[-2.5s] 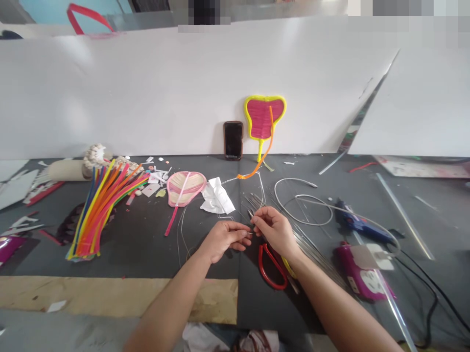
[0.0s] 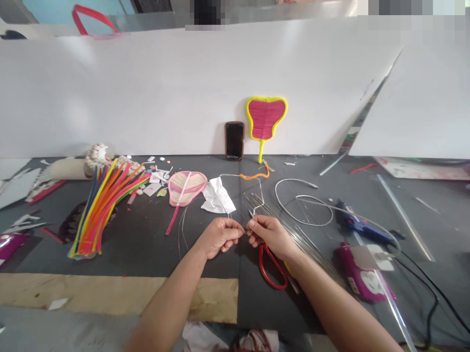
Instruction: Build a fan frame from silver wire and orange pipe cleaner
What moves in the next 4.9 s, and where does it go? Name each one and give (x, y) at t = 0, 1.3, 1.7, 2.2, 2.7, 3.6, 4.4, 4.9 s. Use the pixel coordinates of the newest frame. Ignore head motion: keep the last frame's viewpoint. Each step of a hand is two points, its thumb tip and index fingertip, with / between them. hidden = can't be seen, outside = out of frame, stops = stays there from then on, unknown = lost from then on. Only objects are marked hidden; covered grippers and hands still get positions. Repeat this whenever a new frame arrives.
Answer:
silver wire frame with orange pipe cleaner: (245, 194) (269, 192) (265, 191) (261, 188) (263, 188) (264, 189) (264, 190) (273, 191)
left hand: (244, 231)/(242, 232) (240, 216)/(242, 222) (242, 216)/(243, 221) (239, 214)/(238, 219) (241, 216)/(239, 222) (241, 214)/(237, 220) (239, 213)/(237, 219) (251, 223)/(247, 230)
right hand: (249, 222)/(249, 230) (246, 226)/(244, 225) (249, 222)/(249, 228) (266, 206)/(264, 205) (260, 207)/(263, 211) (280, 196)/(273, 200) (266, 206)/(263, 206) (268, 213)/(257, 198)

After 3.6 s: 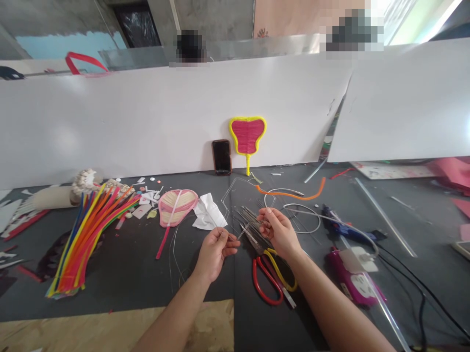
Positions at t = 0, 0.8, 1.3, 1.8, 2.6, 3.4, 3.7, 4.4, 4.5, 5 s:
silver wire frame with orange pipe cleaner: (251, 202) (252, 204) (259, 205) (263, 210) (247, 221) (240, 212) (237, 210) (215, 237) (213, 237) (223, 240)
left hand: (231, 230)/(229, 236) (230, 229)/(228, 235) (241, 238)/(238, 245) (251, 247)/(252, 253) (231, 234)/(230, 241) (229, 233)/(228, 243) (227, 232)/(225, 242) (205, 220)/(207, 212) (212, 220)/(216, 215) (226, 220)/(224, 228)
right hand: (266, 208)/(262, 212) (255, 220)/(253, 220) (256, 227)/(246, 212) (250, 231)/(241, 226) (240, 245)/(239, 251) (242, 237)/(239, 241) (252, 221)/(244, 224) (246, 240)/(244, 254) (243, 245)/(243, 260) (243, 248)/(241, 254)

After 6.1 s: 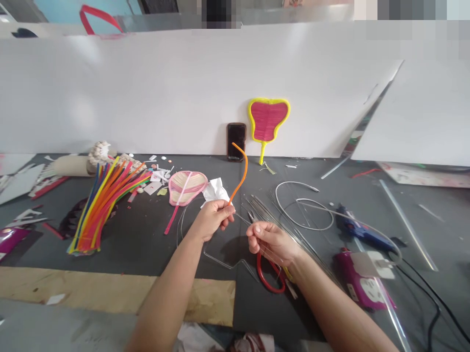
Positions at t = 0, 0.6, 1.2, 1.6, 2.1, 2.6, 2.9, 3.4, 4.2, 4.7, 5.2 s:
silver wire frame with orange pipe cleaner: (231, 225) (232, 225) (235, 220) (251, 200) (250, 205) (238, 206) (241, 206) (233, 209) (243, 206) (236, 214) (238, 207)
left hand: (237, 207)/(233, 214) (240, 208)/(235, 214) (240, 197)/(236, 188) (230, 215)/(230, 202) (241, 216)/(251, 220) (254, 236)/(248, 224) (248, 221)/(248, 226) (234, 212)/(245, 213) (217, 205)/(206, 193) (254, 211)/(260, 214) (259, 217)/(257, 224)
right hand: (255, 228)/(249, 235) (253, 231)/(245, 233) (258, 217)/(255, 223) (274, 205)/(271, 208) (264, 212)/(263, 211) (256, 220)/(250, 215) (255, 216)/(253, 223) (244, 232)/(242, 242) (257, 216)/(251, 224) (245, 229)/(241, 239) (242, 234)/(242, 246)

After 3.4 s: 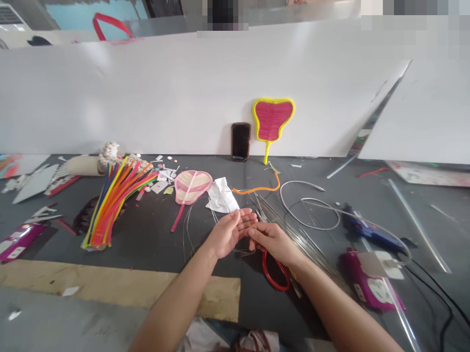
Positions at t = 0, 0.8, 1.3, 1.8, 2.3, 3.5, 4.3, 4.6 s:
silver wire frame with orange pipe cleaner: (238, 207) (248, 204) (241, 211) (243, 206) (234, 201) (257, 187) (255, 188) (252, 189)
left hand: (239, 210)/(250, 211) (222, 203)/(211, 191) (259, 209)/(265, 212) (264, 215)/(262, 222) (260, 196)/(257, 203) (247, 224)/(245, 224) (249, 220)/(244, 218) (249, 221)/(243, 219)
right hand: (249, 230)/(247, 239) (262, 214)/(256, 222) (250, 226)/(246, 236) (248, 231)/(247, 244) (249, 234)/(246, 240) (268, 214)/(267, 217) (259, 216)/(259, 218) (255, 221)/(256, 219)

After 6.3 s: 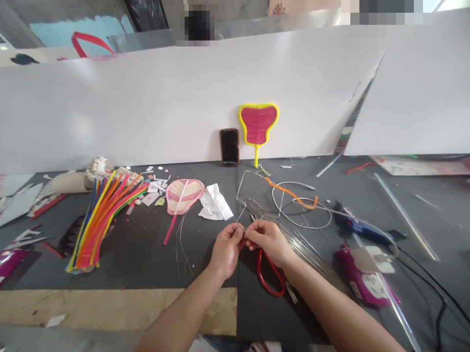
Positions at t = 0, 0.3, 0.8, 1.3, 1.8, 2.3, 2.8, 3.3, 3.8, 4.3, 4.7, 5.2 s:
silver wire frame with orange pipe cleaner: (262, 198) (254, 197) (261, 204) (255, 205) (254, 213) (251, 213) (256, 215) (255, 214) (233, 193) (243, 194) (252, 191) (240, 185)
left hand: (243, 226)/(244, 233) (230, 220)/(230, 224) (235, 225)/(233, 229) (232, 223)/(231, 229) (232, 226)/(233, 231) (229, 223)/(229, 228) (233, 226)/(232, 231) (232, 226)/(231, 231) (212, 215)/(209, 218) (222, 221)/(217, 222) (231, 223)/(227, 226) (225, 219)/(220, 219)
right hand: (243, 231)/(247, 235) (253, 230)/(251, 238) (280, 188)/(271, 189) (273, 178)/(270, 168) (237, 197)/(250, 204) (236, 197)/(234, 198) (244, 197)/(243, 204) (248, 200)/(248, 210) (258, 194)/(241, 183) (248, 217)/(243, 212) (256, 215)/(251, 217) (273, 208)/(275, 197)

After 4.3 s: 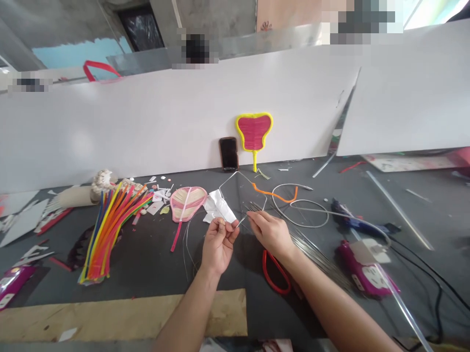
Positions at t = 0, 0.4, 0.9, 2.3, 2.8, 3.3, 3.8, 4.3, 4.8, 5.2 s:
silver wire frame with orange pipe cleaner: (246, 197) (254, 194) (242, 189) (257, 193) (254, 192) (258, 192) (261, 197) (252, 192) (262, 196) (262, 196)
left hand: (228, 223)/(223, 225) (237, 225)/(232, 228) (230, 221)/(226, 222) (245, 227)/(242, 228) (239, 224)/(235, 226) (247, 227)/(243, 230) (246, 227)/(243, 229) (239, 225)/(236, 227) (249, 230)/(246, 232) (249, 229)/(244, 231)
right hand: (252, 218)/(247, 214) (259, 216)/(255, 218) (275, 208)/(275, 198) (262, 213)/(259, 213) (269, 211)/(266, 203) (273, 206)/(271, 208) (288, 196)/(284, 196) (256, 223)/(254, 207) (264, 216)/(261, 217) (262, 214)/(261, 209)

